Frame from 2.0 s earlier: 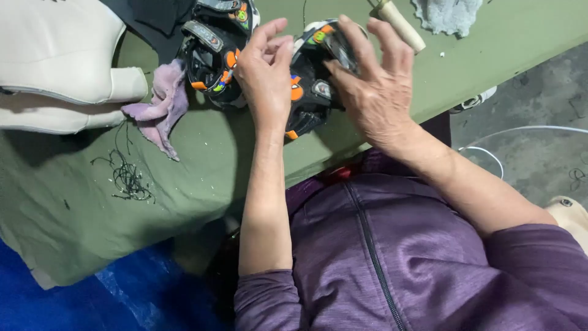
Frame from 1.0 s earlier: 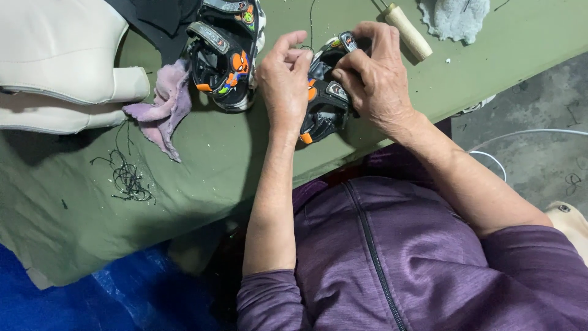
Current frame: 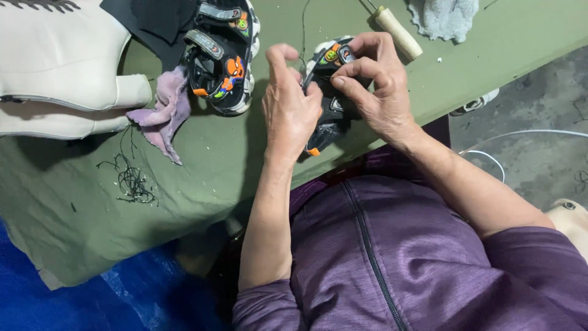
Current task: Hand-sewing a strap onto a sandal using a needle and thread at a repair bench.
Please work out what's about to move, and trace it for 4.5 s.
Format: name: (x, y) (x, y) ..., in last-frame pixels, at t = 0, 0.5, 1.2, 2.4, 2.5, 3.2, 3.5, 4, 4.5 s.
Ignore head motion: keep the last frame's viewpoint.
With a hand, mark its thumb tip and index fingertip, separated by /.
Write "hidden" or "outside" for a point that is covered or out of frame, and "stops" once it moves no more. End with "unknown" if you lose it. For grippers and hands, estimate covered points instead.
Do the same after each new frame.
long black sewing thread: (304, 41) (305, 42) (308, 29) (316, 26) (316, 27) (317, 13) stops
left hand: (307, 89)/(294, 60) (325, 81)/(292, 56) (323, 83)/(294, 61) stops
right hand: (335, 76)/(337, 77) (337, 88)/(337, 87) (295, 57)/(313, 70) (321, 1)/(324, 11) outside/(324, 12) (331, 6)/(333, 23) (335, 2)/(335, 24) (340, 12)/(337, 28) (340, 8)/(341, 28)

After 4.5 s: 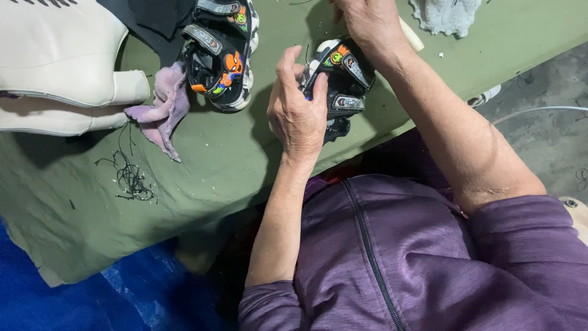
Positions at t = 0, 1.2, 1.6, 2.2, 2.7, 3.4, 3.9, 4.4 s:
black child's sandal with orange decorations: (336, 88) (336, 87) (333, 84) (324, 80) (326, 78) (320, 77) (325, 74) (331, 69)
wooden-handled sewing awl: (408, 31) (408, 31) (408, 31) (408, 31) (394, 11) (349, 86) (356, 68) (374, 64)
long black sewing thread: (317, 6) (331, 23) (335, 8) stops
left hand: (320, 78)/(296, 53) (324, 74)/(311, 68) (317, 73)/(291, 41) (312, 64)/(287, 37) (304, 62)/(280, 31) (301, 60)/(276, 34) (300, 56)/(283, 30) (305, 43)/(290, 17)
right hand: (340, 4)/(341, 24) outside/(351, 1) unknown

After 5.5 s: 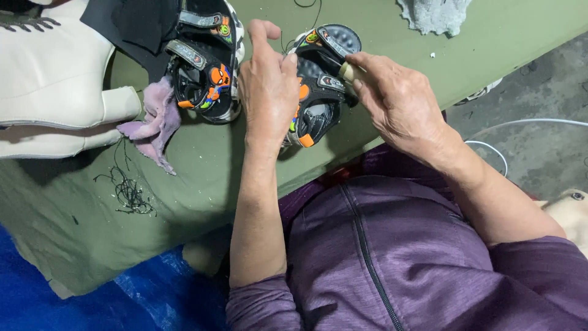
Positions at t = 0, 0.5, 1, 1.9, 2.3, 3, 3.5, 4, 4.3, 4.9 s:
wooden-handled sewing awl: (347, 71) (354, 82) (353, 85) (354, 75) (346, 76) (354, 86) (356, 82) (339, 81) (334, 79) (334, 74)
left hand: (288, 59)/(276, 36) (305, 64)/(288, 58) (299, 59)/(290, 64) (292, 60)/(289, 58) (288, 65)/(288, 59) (305, 66)/(298, 66) (293, 67)/(296, 73) (290, 68)/(292, 71) (291, 68)/(290, 71) (280, 76)/(282, 72)
right hand: (353, 79)/(351, 56) (362, 94)/(359, 67) (355, 91)/(354, 71) (361, 84)/(354, 63) (350, 83)/(347, 63) (357, 97)/(353, 74) (362, 93)/(357, 70) (344, 92)/(339, 68) (338, 90)/(334, 65) (342, 84)/(334, 61)

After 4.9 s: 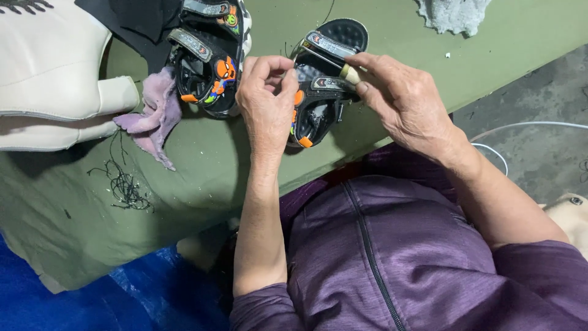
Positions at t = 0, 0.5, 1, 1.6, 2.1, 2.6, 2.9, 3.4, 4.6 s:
wooden-handled sewing awl: (350, 74) (356, 84) (356, 82) (343, 83) (340, 82) (338, 86) (347, 84) (347, 85) (359, 87)
left hand: (290, 73)/(292, 69) (310, 71)/(296, 70) (291, 67)/(293, 72) (291, 67)/(292, 70) (292, 61)/(292, 70) (307, 70)/(305, 74) (300, 72)/(304, 72) (311, 72)/(292, 77) (302, 72)/(285, 72)
right hand: (358, 85)/(349, 60) (362, 94)/(355, 70) (361, 93)/(356, 68) (346, 93)/(343, 70) (345, 92)/(340, 70) (342, 94)/(340, 72) (353, 94)/(351, 69) (354, 93)/(352, 71) (366, 97)/(359, 73)

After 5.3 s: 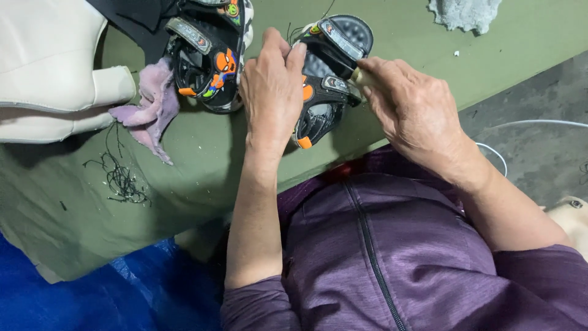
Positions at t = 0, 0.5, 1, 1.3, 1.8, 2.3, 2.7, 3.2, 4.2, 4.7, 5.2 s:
black child's sandal with orange decorations: (326, 80) (329, 81) (332, 82) (333, 83) (338, 81) (334, 92) (334, 90) (333, 88) (326, 88) stops
wooden-handled sewing awl: (360, 76) (374, 79) (368, 80) (364, 79) (374, 100) (364, 93) (361, 92) (359, 92) (343, 91) (339, 86) (338, 85)
left hand: (300, 46)/(285, 60) (301, 45)/(290, 62) (303, 45)/(290, 60) (305, 47)/(291, 62) (321, 78)/(302, 67) (308, 74)/(296, 71) (310, 73)/(294, 70) (311, 67)/(293, 69) (306, 68)/(297, 69) (309, 69)/(299, 70) (309, 69)/(301, 73)
right hand: (362, 86)/(360, 63) (381, 91)/(376, 67) (374, 91)/(369, 67) (371, 91)/(367, 65) (377, 111)/(377, 83) (369, 102)/(364, 78) (364, 103)/(361, 78) (364, 103)/(361, 79) (350, 95)/(338, 85) (346, 93)/(334, 80) (342, 90)/(336, 81)

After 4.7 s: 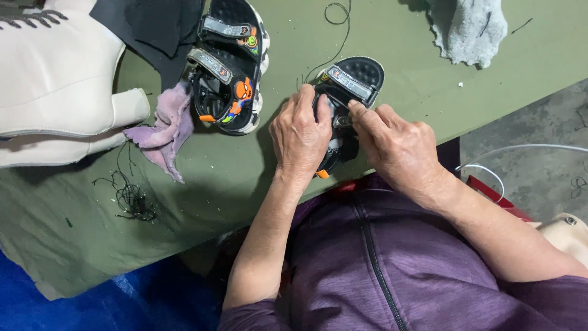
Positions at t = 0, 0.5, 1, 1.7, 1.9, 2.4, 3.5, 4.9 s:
black child's sandal with orange decorations: (340, 114) (340, 114) (340, 114) (351, 116) (355, 115) (349, 109) (347, 117) (352, 135)
wooden-handled sewing awl: (353, 115) (352, 114) (347, 113) (362, 126) (364, 124) (358, 115) (358, 117) (373, 147)
left hand: (323, 98)/(314, 98) (324, 97)/(315, 100) (323, 97)/(315, 99) (338, 107)/(322, 99) (341, 107)/(323, 101) (336, 101)/(320, 95) (328, 106)/(314, 91) (341, 123)/(331, 106)
right hand: (359, 121)/(349, 109) (356, 118)/(350, 110) (354, 119)/(342, 102) (363, 127)/(359, 110) (366, 127)/(364, 108) (360, 121)/(358, 104) (363, 126)/(356, 105) (330, 65)/(331, 78)

